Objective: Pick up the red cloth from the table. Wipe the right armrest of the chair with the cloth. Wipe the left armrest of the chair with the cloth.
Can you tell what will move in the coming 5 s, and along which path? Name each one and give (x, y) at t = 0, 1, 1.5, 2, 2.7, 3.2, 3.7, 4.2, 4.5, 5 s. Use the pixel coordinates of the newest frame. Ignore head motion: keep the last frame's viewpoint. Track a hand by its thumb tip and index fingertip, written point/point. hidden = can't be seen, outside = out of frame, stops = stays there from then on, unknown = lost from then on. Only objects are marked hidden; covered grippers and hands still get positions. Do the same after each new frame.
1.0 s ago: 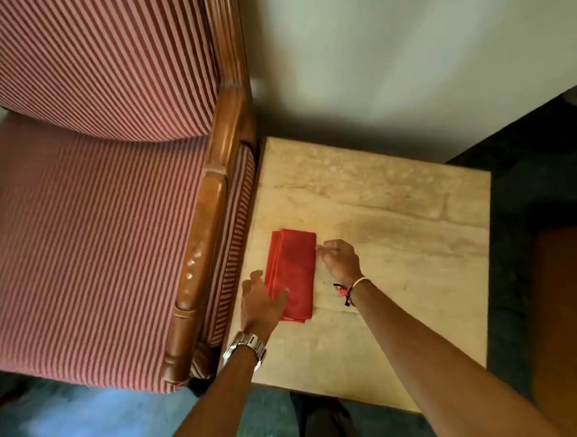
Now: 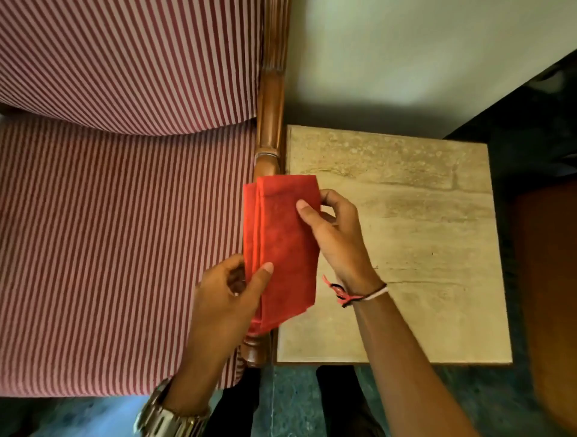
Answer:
folded red cloth: (281, 250) (256, 258) (259, 239) (262, 189) (259, 258) (257, 259) (257, 259) (190, 206) outside outside
left hand: (273, 266)/(269, 260) (205, 244)/(195, 214) (203, 243)/(193, 215) (203, 244)/(194, 215) (202, 244)/(193, 215) (203, 244)/(194, 217) (256, 269)/(245, 256) (176, 218)/(168, 210) outside outside
right hand: (300, 201)/(300, 199) (238, 251)/(253, 216) (241, 228)/(260, 196) (243, 186)/(251, 147) (241, 256)/(249, 217) (232, 253)/(252, 218) (271, 218)/(274, 216) (202, 156)/(216, 155) outside outside

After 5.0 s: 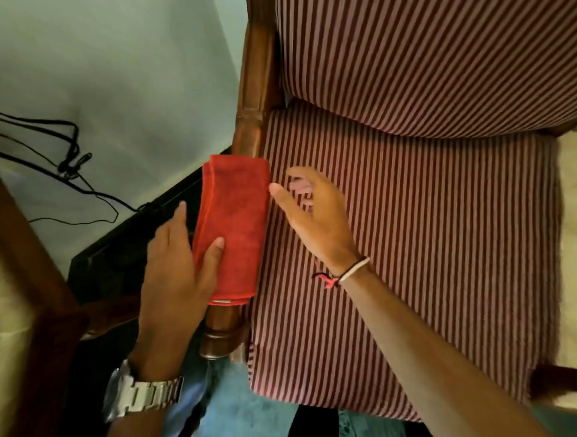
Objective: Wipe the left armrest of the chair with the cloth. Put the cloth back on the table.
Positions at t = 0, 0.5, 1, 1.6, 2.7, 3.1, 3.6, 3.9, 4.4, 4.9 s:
folded red cloth: (232, 230) (238, 187) (239, 184) (246, 147) (234, 227) (241, 161) (234, 209) (232, 210) (373, 222) outside
left hand: (221, 238)/(183, 206) (267, 191)/(256, 149) (264, 194)/(259, 146) (265, 164)/(258, 115) (261, 243)/(261, 198) (263, 177)/(253, 127) (231, 232)/(187, 202) (235, 242)/(193, 216) (384, 263)/(343, 225) outside
right hand: (276, 183)/(287, 170) (310, 248)/(321, 215) (311, 246)/(323, 214) (312, 248)/(324, 215) (311, 247)/(323, 214) (311, 247)/(322, 214) (289, 194)/(295, 181) (240, 195)/(261, 170) (375, 201)/(373, 173) outside

